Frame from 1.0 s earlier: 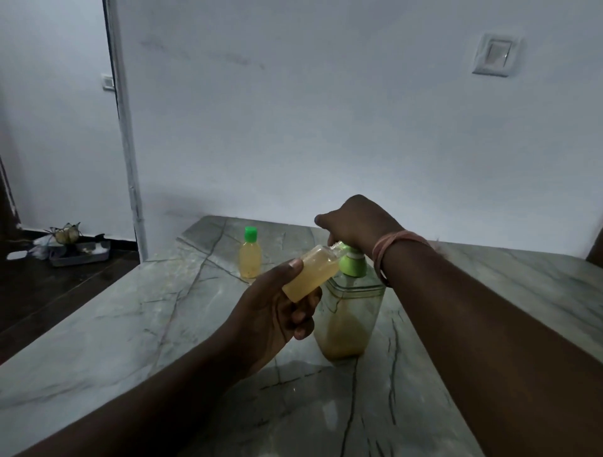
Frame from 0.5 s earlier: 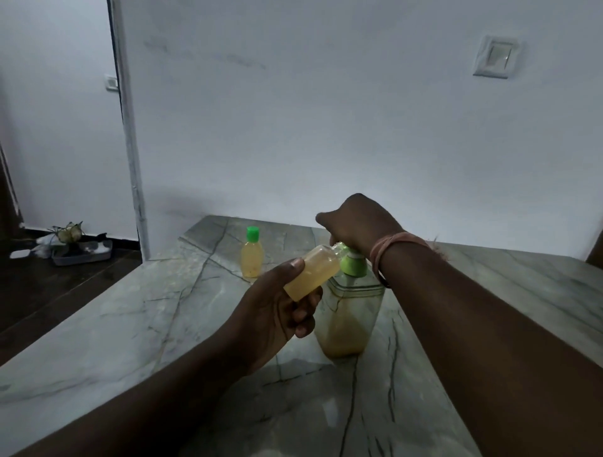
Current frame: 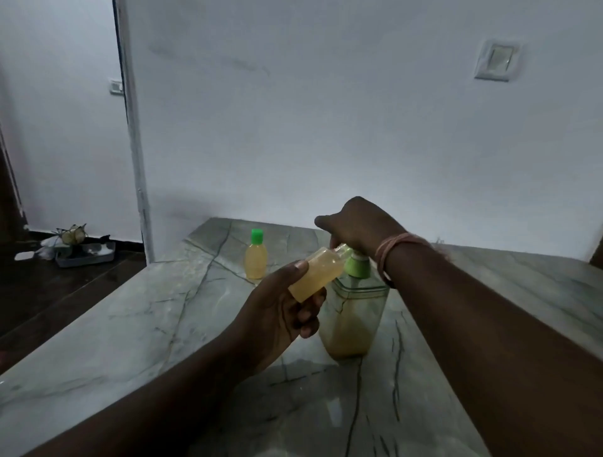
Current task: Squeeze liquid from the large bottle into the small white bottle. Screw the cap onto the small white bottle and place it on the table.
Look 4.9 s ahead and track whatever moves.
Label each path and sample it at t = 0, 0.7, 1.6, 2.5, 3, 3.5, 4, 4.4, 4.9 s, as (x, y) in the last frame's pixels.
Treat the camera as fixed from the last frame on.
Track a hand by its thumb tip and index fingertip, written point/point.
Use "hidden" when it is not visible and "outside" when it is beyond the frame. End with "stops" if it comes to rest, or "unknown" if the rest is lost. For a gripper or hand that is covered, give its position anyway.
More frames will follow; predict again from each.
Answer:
small clear bottle of yellow liquid (white-capped): (318, 274) (317, 274) (318, 273) (318, 275) (317, 276) (317, 276) (281, 252) (238, 252) (249, 252)
left hand: (308, 269)/(330, 275) (310, 269)/(329, 274) (312, 267)/(332, 271) (309, 272)/(333, 266) (310, 273)/(332, 264) (310, 273)/(333, 263) (280, 258)/(290, 237) (242, 260)/(246, 241) (252, 260)/(251, 239)
right hand: (324, 218)/(333, 236) (326, 222)/(333, 236) (325, 221)/(333, 237) (324, 217)/(334, 237) (325, 220)/(334, 237) (326, 217)/(334, 234) (328, 159)/(338, 197) (257, 253)/(264, 240) (275, 295)/(275, 283)

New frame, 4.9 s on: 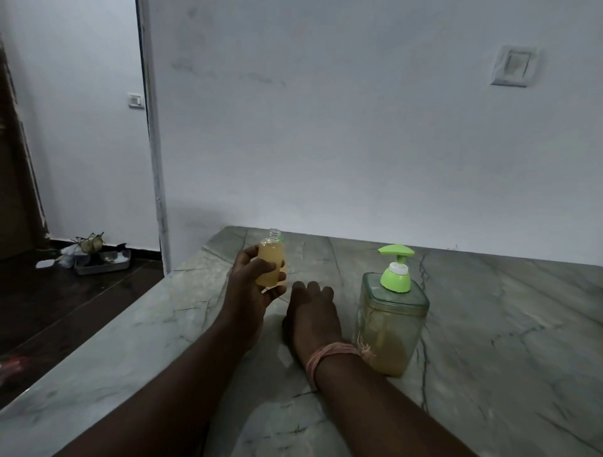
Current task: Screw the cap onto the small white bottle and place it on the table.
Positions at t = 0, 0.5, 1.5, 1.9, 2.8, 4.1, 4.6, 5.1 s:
small clear bottle of yellow liquid (white-capped): (270, 261) (281, 261) (306, 271) (309, 271) (305, 268) (293, 264) (301, 267) (303, 274)
small white cap: hidden (300, 219) (318, 237) (320, 241) (311, 233) (302, 240) (304, 251) (305, 254)
left hand: (275, 270)/(272, 248) (285, 265)/(285, 251) (306, 273)/(312, 256) (308, 271)/(317, 252) (298, 268)/(314, 251) (286, 279)/(280, 251) (258, 283)/(259, 259) (285, 273)/(293, 260)
right hand: (296, 305)/(295, 292) (303, 221)/(292, 205) (304, 225)/(315, 241) (288, 216)/(332, 240) (318, 232)/(293, 224) (287, 251)/(302, 244) (295, 272)/(309, 255) (308, 255)/(309, 241)

